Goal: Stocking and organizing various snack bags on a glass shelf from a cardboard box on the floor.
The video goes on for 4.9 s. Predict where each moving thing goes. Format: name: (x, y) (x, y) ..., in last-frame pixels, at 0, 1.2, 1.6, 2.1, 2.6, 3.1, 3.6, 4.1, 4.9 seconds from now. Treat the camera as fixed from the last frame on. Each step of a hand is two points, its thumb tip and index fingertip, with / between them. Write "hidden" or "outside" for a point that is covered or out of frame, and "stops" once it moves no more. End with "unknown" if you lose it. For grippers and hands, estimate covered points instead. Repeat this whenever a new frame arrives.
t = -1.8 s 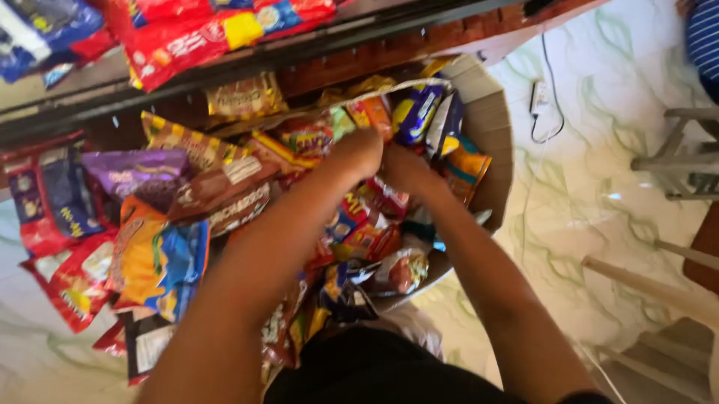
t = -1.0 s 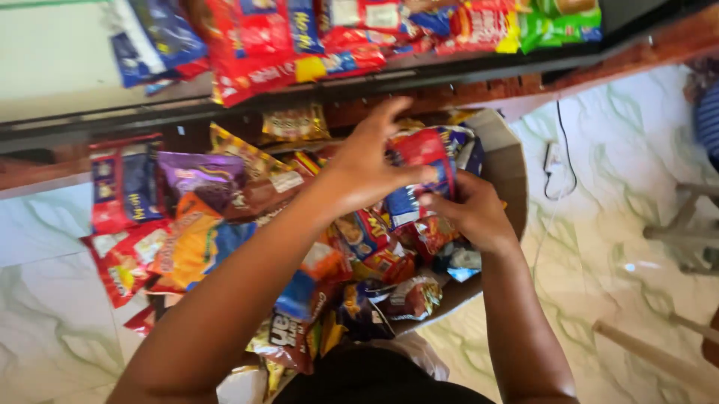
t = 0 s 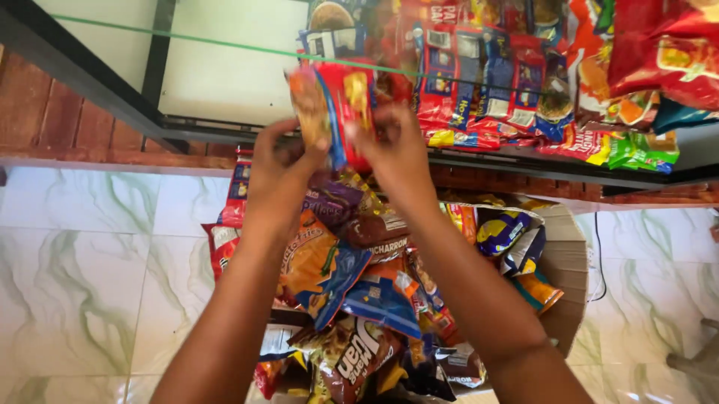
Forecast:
red and blue Ho-Mi noodle pack: (331, 112) outside stops
dark blue noodle pack: (331, 45) (329, 64) (299, 81) outside outside outside outside outside outside
left hand: (313, 137)/(297, 120) (332, 63)/(317, 74) (300, 75)/(301, 90) outside (286, 55)/outside (291, 54)/outside (288, 18)/outside (297, 53)/outside (483, 253)/(480, 226)
right hand: (355, 129)/(376, 120) (340, 107)/(360, 70) (318, 110)/(333, 85) (301, 42)/(283, 3) (327, 18)/outside (328, 28)/outside (327, 19)/outside (330, 43)/outside (522, 256)/(520, 235)

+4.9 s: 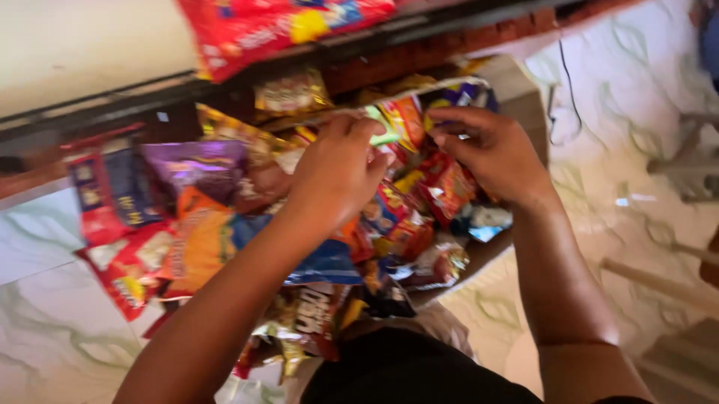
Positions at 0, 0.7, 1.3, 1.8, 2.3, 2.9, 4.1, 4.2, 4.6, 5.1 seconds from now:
small red noodle pack with soup bowl picture: hidden hidden (407, 137) (414, 127) (279, 117) outside outside stops
orange-red Pancit Canton pack with yellow edge: (402, 121) (402, 121) (402, 121) (402, 121) (402, 121) (402, 121) (402, 121) (382, 120) (435, 159) (344, 139)
left hand: (387, 156)/(377, 126) (435, 197)/(423, 180) (419, 128)/(418, 140) (394, 102)/(384, 87) (237, 124)/(165, 81) outside (389, 160)/(391, 157) (388, 147)/(385, 145) (399, 165)/(428, 110) (358, 184)/(340, 133)
right hand: (438, 142)/(432, 117) (434, 157)/(421, 145) (412, 160)/(417, 140) (428, 142)/(426, 117) (324, 124)/(330, 98) (124, 2)/outside (381, 151)/(384, 136) (381, 145)/(384, 115) (459, 166)/(438, 143) (399, 174)/(411, 98)

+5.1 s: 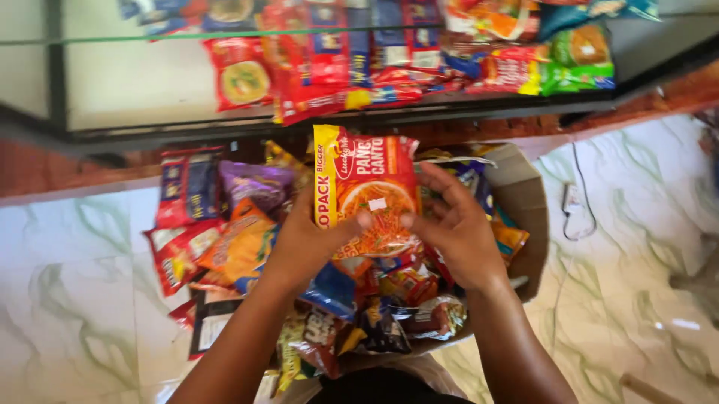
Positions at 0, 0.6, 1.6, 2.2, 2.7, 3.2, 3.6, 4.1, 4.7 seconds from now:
orange-red Pancit Canton pack with yellow edge: (365, 191) (213, 103) (220, 74) (216, 96) stops
red and blue Ho-Mi noodle pack: hidden hidden hidden hidden (406, 212) (417, 194) (231, 120) (217, 60) (210, 90)
left hand: (371, 224)/(363, 187) (213, 108)/(201, 98) (206, 68)/(176, 37) (417, 213)/(421, 207) (407, 218)/(399, 207) (400, 211)/(371, 170) (209, 130)/(191, 122) (205, 61)/(200, 58) (203, 90)/(160, 65)
right hand: (405, 224)/(420, 168) (254, 108)/(248, 77) (256, 87)/(244, 49) (422, 213)/(421, 205) (404, 217)/(402, 200) (435, 221)/(469, 174) (260, 142)/(270, 120) (247, 91)/(242, 48) (282, 127)/(278, 93)

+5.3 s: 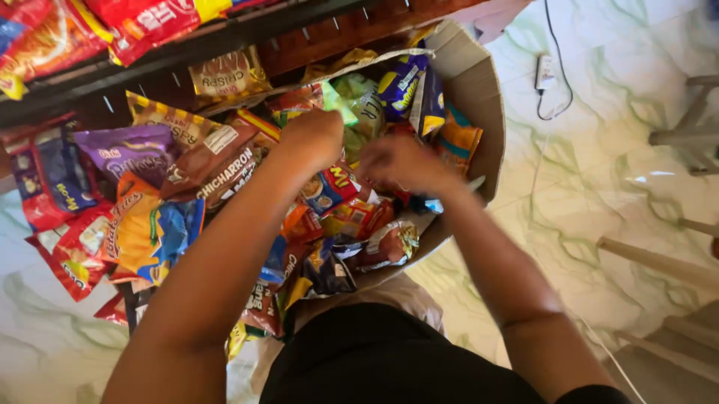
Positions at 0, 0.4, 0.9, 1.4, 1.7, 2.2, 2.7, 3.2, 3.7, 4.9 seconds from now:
red and blue Ho-Mi noodle pack: (34, 25) (34, 25) (34, 25) (34, 25) (34, 25) (34, 25) (34, 25) (7, 61) (36, 67) hidden
red and blue Ho-Mi noodle pack: (331, 187) (344, 200) (316, 100) (135, 110) outside outside outside outside outside outside
left hand: (329, 144)/(331, 126) (339, 171)/(325, 143) (316, 129)/(281, 95) (100, 134)/(82, 98) outside outside outside outside outside outside
right hand: (364, 177)/(359, 163) (360, 186)/(353, 166) (357, 83)/(367, 46) (164, 112)/(176, 57) outside (1, 78)/outside (94, 83)/outside (56, 90)/outside outside outside

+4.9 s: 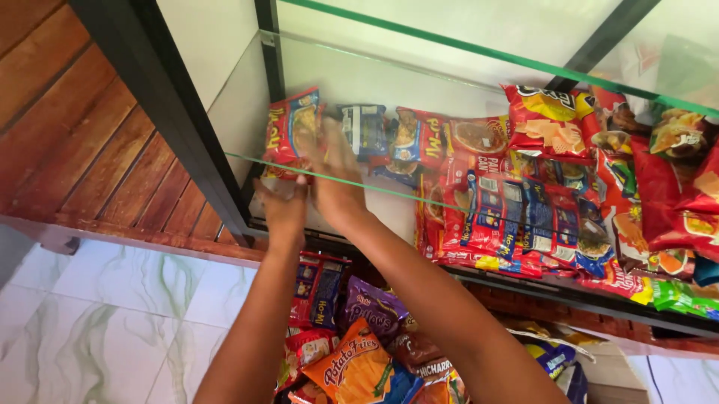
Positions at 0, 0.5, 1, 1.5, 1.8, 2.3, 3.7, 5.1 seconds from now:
red and blue Ho-Mi noodle pack: (294, 132) (297, 98) (304, 115) (304, 115) (304, 115) (304, 115) (304, 115) (275, 120)
red and navy Ho-Mi pack with barcode: (497, 218) (497, 218) (497, 218) (497, 218) (495, 215) (471, 210) (430, 132) (432, 134)
red Pancit Canton pack with yellow edge: hidden hidden (444, 229) (444, 229) (447, 230) (447, 241) (365, 216) (365, 216)
left hand: (306, 178)/(255, 170) (296, 121)/(294, 119) (308, 156)/(278, 173) (455, 203)/(435, 217) (463, 218)/(453, 228) (446, 211)/(440, 221) (347, 128)/(342, 119) (311, 147)/(270, 120)
right hand: (307, 169)/(307, 128) (309, 137)/(301, 103) (341, 225)/(345, 179) (505, 268)/(537, 240) (498, 259)/(524, 240) (491, 247)/(512, 228) (437, 142)/(461, 135) (368, 156)/(348, 131)

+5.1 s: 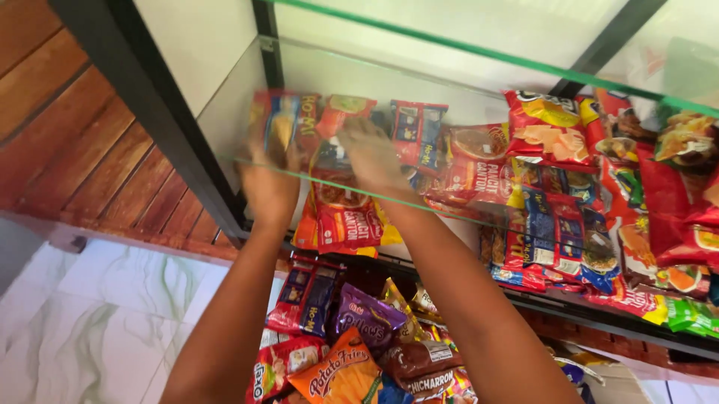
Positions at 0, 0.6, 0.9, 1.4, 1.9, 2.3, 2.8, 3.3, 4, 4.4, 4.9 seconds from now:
red and blue Ho-Mi noodle pack: (286, 123) (284, 130) (283, 133) (280, 138) (280, 138) (280, 138) (280, 138) hidden hidden hidden hidden
red and blue Ho-Mi noodle pack: (261, 121) (296, 109) (297, 103) (295, 108) (295, 108) (295, 108) (295, 108) hidden hidden hidden hidden
red and yellow Ho-Mi noodle pack: hidden hidden hidden hidden hidden hidden hidden hidden outside outside (540, 362)
red Pancit Canton pack with yellow edge: (348, 215) (348, 215) (348, 215) (342, 215) (344, 229) (348, 226) (338, 211) (363, 217) stops
orange Pancit Canton pack: (307, 224) (307, 224) (307, 224) (294, 220) (279, 187) (269, 180) (273, 196) (320, 205) stops
left hand: (295, 147)/(255, 121) (307, 162)/(277, 114) (283, 157)/(278, 110) (303, 201)/(290, 187) (289, 195)/(283, 176) (270, 210)/(279, 186) (298, 231)/(289, 205) (451, 312)/(448, 292) outside (573, 394)/(571, 381) (530, 342)/(517, 326)
right hand: (353, 158)/(334, 133) (348, 140)/(345, 128) (357, 184)/(367, 154) (364, 211)/(373, 200) (365, 224)/(375, 213) (370, 223)/(380, 210) (345, 217)/(363, 204) (517, 334)/(505, 318) outside outside/(558, 396) outside/(589, 360)

